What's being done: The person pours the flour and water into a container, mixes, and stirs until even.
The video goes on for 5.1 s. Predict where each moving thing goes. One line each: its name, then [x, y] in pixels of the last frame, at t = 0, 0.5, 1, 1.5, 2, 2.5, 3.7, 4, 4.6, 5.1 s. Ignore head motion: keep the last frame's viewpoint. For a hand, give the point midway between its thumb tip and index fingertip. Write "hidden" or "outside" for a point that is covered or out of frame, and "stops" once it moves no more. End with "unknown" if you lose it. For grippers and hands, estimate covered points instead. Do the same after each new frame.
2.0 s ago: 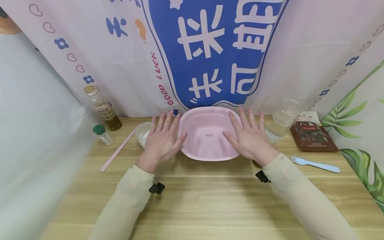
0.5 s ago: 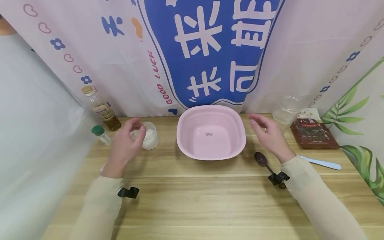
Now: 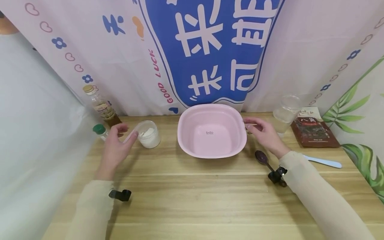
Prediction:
small clear cup of flour: [147, 135] [147, 135] [147, 133] [147, 133] [147, 131] [160, 126] [192, 116] [194, 118] [198, 120] [200, 119]
left hand: [127, 128] [133, 132] [139, 131] [140, 133] [140, 131] [153, 125] [186, 120] [190, 121] [195, 123] [198, 123]

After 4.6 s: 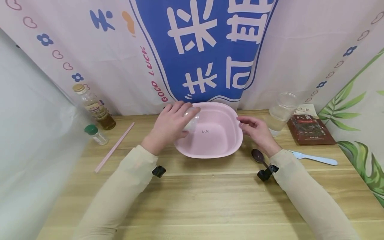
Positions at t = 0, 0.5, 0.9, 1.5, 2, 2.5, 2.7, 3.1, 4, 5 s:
small clear cup of flour: [190, 121] [192, 121] [194, 120] [195, 121] [194, 121] [194, 121] [194, 121] [194, 121] [191, 121] [179, 114]
left hand: [190, 123] [193, 122] [195, 117] [195, 122] [194, 119] [194, 119] [195, 120] [196, 122] [192, 121] [175, 114]

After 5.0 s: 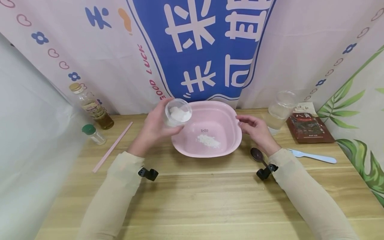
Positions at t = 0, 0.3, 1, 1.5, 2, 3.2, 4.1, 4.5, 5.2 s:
small clear cup of flour: [177, 113] [165, 114] [141, 126] [136, 132] [141, 132] stops
left hand: [173, 114] [161, 112] [135, 121] [130, 128] [135, 129] [124, 121] [157, 126] [167, 126] [170, 127]
right hand: [232, 120] [232, 120] [232, 119] [232, 120] [232, 120] [232, 119] [232, 120] [233, 120] [253, 124]

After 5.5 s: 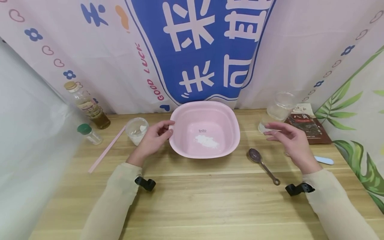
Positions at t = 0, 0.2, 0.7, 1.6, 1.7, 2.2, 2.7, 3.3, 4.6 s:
tall clear plastic water cup: [277, 113] [277, 113] [277, 113] [276, 114] [276, 114] [276, 114] [277, 116] [267, 120] [253, 122]
right hand: [264, 127] [272, 128] [282, 123] [271, 108] [271, 108] [270, 107] [270, 109] [259, 114] [246, 121]

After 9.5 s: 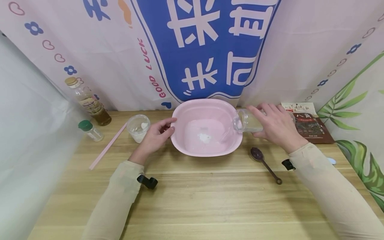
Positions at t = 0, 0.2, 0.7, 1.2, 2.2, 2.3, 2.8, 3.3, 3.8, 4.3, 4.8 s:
tall clear plastic water cup: [257, 121] [257, 121] [257, 121] [257, 120] [254, 120] [255, 120] [263, 121] [274, 115] [278, 114] [279, 111] [280, 111]
right hand: [244, 121] [244, 121] [243, 121] [243, 121] [245, 120] [245, 119] [253, 115] [264, 107] [271, 105] [273, 103] [275, 104]

